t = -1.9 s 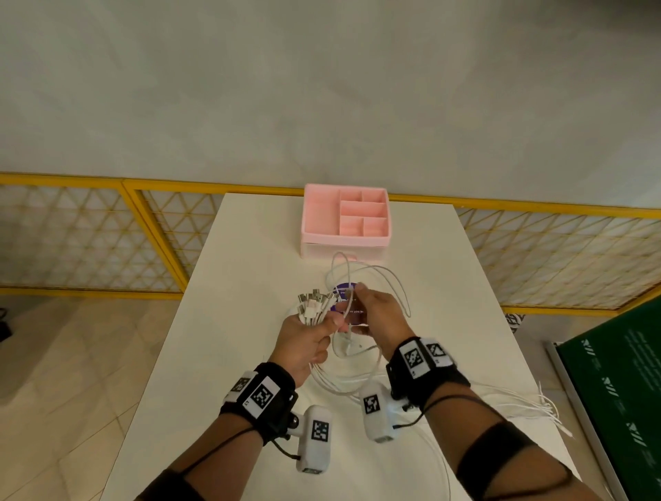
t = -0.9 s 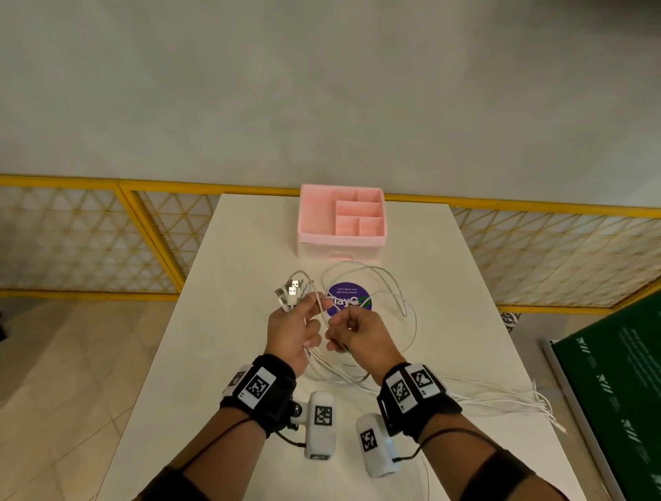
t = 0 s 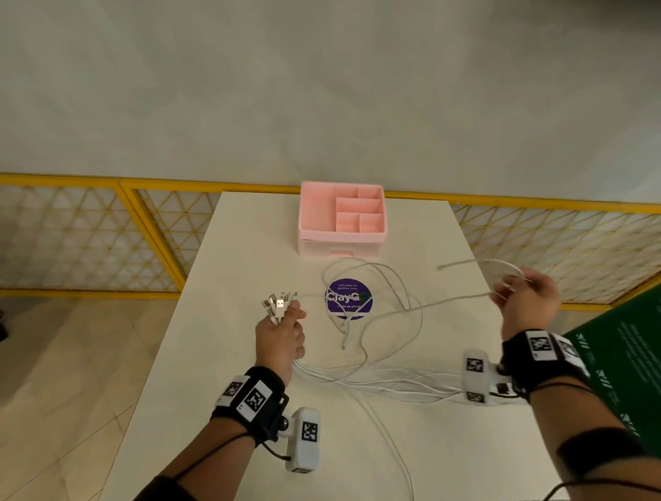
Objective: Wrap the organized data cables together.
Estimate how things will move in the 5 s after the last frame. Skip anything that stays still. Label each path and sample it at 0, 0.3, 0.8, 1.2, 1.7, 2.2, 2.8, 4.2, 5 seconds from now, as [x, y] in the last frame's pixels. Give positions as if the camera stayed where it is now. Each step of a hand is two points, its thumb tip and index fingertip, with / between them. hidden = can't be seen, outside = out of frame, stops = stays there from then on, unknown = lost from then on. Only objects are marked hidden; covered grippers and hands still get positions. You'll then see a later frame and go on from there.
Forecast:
bundle of white data cables: [356, 382] [363, 379] [321, 343] [349, 351] [372, 340] [381, 365] [329, 359] [325, 382] [326, 376]
left hand: [295, 303]/[303, 316] [292, 295]/[300, 310] [295, 271]/[305, 291] [276, 273]/[287, 289] [252, 287]/[265, 299] [284, 305]/[294, 319] [296, 297]/[305, 315] [320, 331]/[323, 329] [316, 320]/[317, 321]
right hand: [513, 283]/[519, 273] [549, 356]/[565, 352] [309, 361]/[315, 347] [362, 365]/[383, 372] [498, 355]/[508, 365] [531, 381]/[534, 388] [327, 368]/[331, 335] [308, 310]/[293, 305] [301, 303]/[299, 291]

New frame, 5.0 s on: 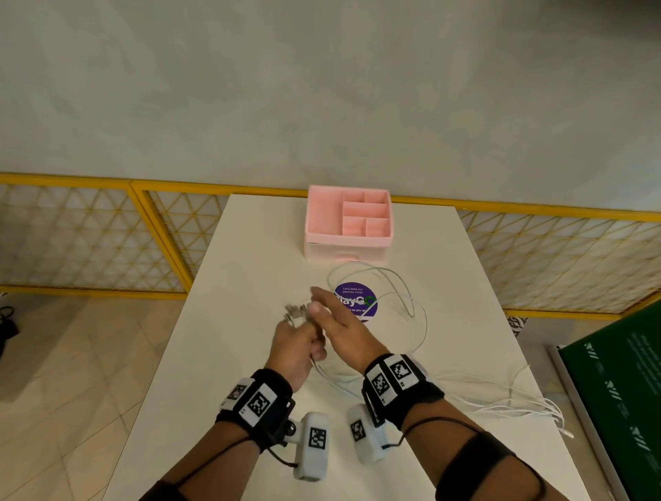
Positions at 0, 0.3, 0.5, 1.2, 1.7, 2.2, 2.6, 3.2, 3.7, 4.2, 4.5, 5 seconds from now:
bundle of white data cables: [330, 379] [313, 347] [314, 344] [349, 385] [353, 389] [348, 379] [317, 352] [333, 359] [336, 357] [342, 367] [355, 367] [367, 389]
left hand: [321, 322]/[323, 323] [309, 305]/[305, 311] [305, 310]/[311, 319] [296, 325]/[302, 334] [295, 326]/[301, 335] [302, 319]/[310, 328] [302, 305]/[313, 317] [302, 306]/[317, 311] [301, 305]/[315, 308] [302, 304]/[319, 311] [296, 296]/[306, 311] [328, 319]/[327, 328]
right hand: [307, 305]/[305, 294] [311, 356]/[318, 371] [312, 350]/[319, 360] [398, 304]/[403, 300] [432, 307]/[450, 289] [377, 276]/[373, 284] [324, 364]/[324, 369] [340, 385]/[338, 386] [346, 378]/[344, 382] [353, 396]/[355, 399] [392, 373]/[391, 374] [413, 305]/[406, 299]

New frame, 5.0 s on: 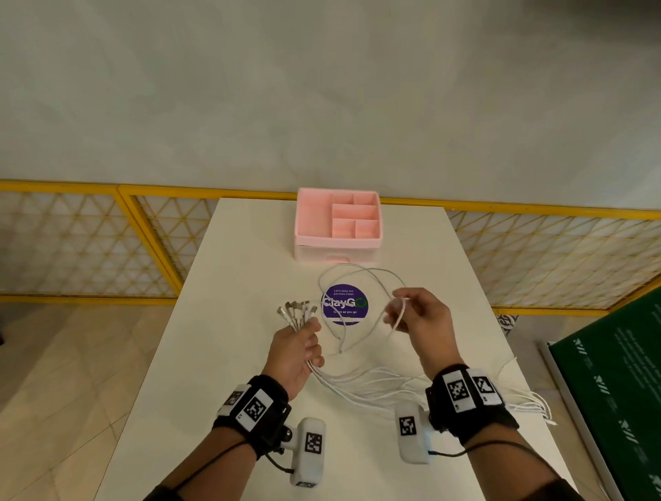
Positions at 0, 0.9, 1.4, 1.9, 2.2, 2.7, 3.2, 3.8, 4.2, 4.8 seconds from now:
bundle of white data cables: [356, 390] [329, 382] [338, 409] [355, 407] [363, 406] [362, 401] [374, 385] [310, 343] [347, 352] [386, 341]
single white data cable: [401, 308] [339, 324] [356, 293] [373, 300] [392, 294] [399, 292] [464, 289] [519, 340] [519, 339] hidden
left hand: [317, 321]/[316, 330] [317, 318]/[328, 326] [319, 347]/[323, 359] [317, 345]/[322, 356] [314, 348]/[319, 358] [310, 342]/[316, 351] [290, 321]/[299, 332] [293, 294]/[302, 306] [264, 292]/[274, 300] [277, 307]/[286, 313]
right hand: [401, 306]/[394, 300] [331, 360]/[339, 355] [374, 265]/[357, 270] [394, 245]/[374, 243] [435, 234]/[406, 238] [390, 260]/[376, 245] [549, 291]/[561, 283] [303, 353]/[311, 358] [400, 378]/[420, 389] [517, 325]/[522, 340]

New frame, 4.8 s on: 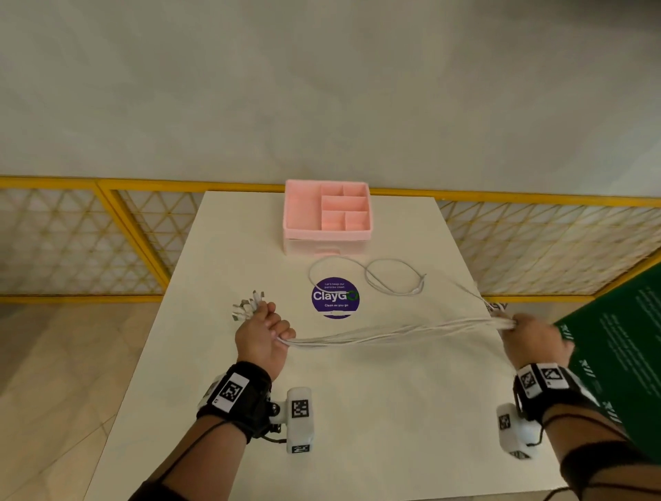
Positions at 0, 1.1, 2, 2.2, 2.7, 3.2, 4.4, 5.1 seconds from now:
bundle of white data cables: [377, 335] [299, 361] [313, 378] [311, 379] [328, 372] [333, 362] [304, 347] [350, 371]
single white data cable: [368, 272] [368, 272] [368, 272] [368, 272] [368, 272] [367, 294] [369, 300] [396, 331]
left hand: [266, 303]/[275, 309] [271, 314]/[282, 318] [299, 329]/[312, 329] [299, 338]/[315, 336] [275, 311]/[277, 321] [274, 302]/[278, 312] [281, 297]/[289, 306] [273, 295]/[282, 306]
right hand: [507, 314]/[512, 329] [304, 377]/[314, 379] [284, 304]/[282, 288] [284, 315]/[278, 299] [371, 301]/[380, 282] [385, 312]/[392, 325] [305, 328]/[304, 330] [449, 327]/[449, 333]

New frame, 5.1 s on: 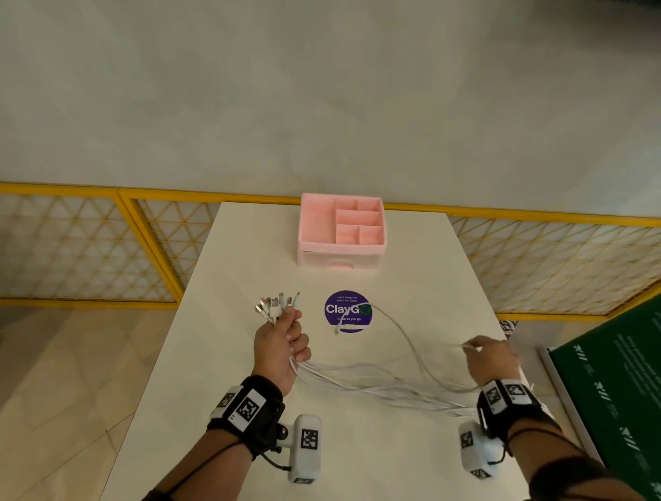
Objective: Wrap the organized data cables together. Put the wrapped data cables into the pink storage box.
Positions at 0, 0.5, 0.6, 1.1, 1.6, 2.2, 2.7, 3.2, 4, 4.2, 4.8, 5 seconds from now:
bundle of white data cables: [367, 387] [355, 391] [350, 391] [360, 386] [361, 394] [369, 388] [301, 356] [363, 366] [335, 399] [326, 396] [328, 406] [328, 403]
single white data cable: [413, 348] [404, 307] [402, 309] [387, 327] [419, 341] [401, 336] hidden hidden hidden hidden hidden hidden
left hand: [290, 308]/[299, 318] [328, 310]/[334, 316] [319, 311]/[324, 318] [282, 322]/[277, 320] [298, 317]/[301, 323] [287, 304]/[296, 320] [257, 297]/[268, 314] [260, 308]/[268, 326] [324, 333]/[329, 352] [314, 344]/[328, 353] [318, 352]/[334, 353] [321, 346]/[332, 348]
right hand: [463, 345]/[464, 351] [342, 315]/[341, 317] [332, 328]/[329, 325] [409, 345]/[410, 347] [503, 307]/[507, 290] [449, 322]/[460, 326] [304, 372]/[319, 381] [454, 365]/[464, 373] [306, 311]/[314, 287] [292, 311]/[288, 302] [314, 316]/[305, 317] [315, 309]/[304, 315]

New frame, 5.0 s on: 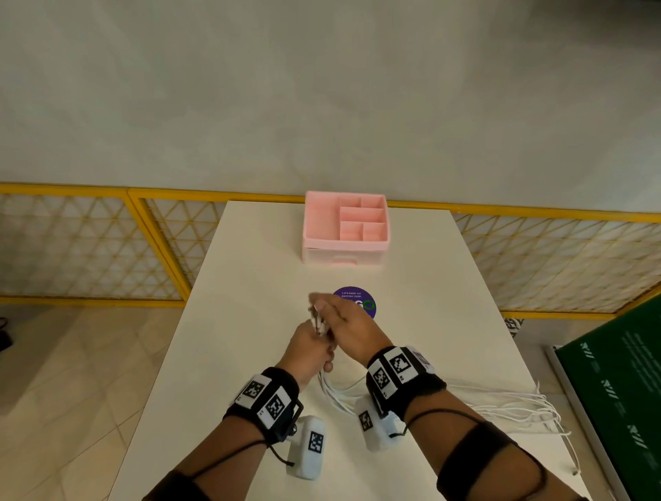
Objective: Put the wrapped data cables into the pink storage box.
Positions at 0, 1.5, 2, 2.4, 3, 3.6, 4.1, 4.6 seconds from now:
bundle of white data cables: [333, 393] [341, 371] [359, 326] [340, 317] [333, 334] [332, 329] [332, 301] [321, 344]
left hand: [325, 339]/[337, 340] [344, 324]/[345, 327] [384, 333]/[377, 373] [345, 284]/[368, 317] [363, 306]/[357, 329] [316, 260]/[313, 294] [273, 234]/[288, 270] [299, 267]/[308, 296]
right hand: [320, 302]/[309, 307] [352, 371]/[380, 370] [369, 314]/[373, 316] [364, 301]/[361, 320] [361, 293]/[382, 306] [340, 341]/[339, 347] [343, 327]/[355, 346] [314, 380]/[336, 392]

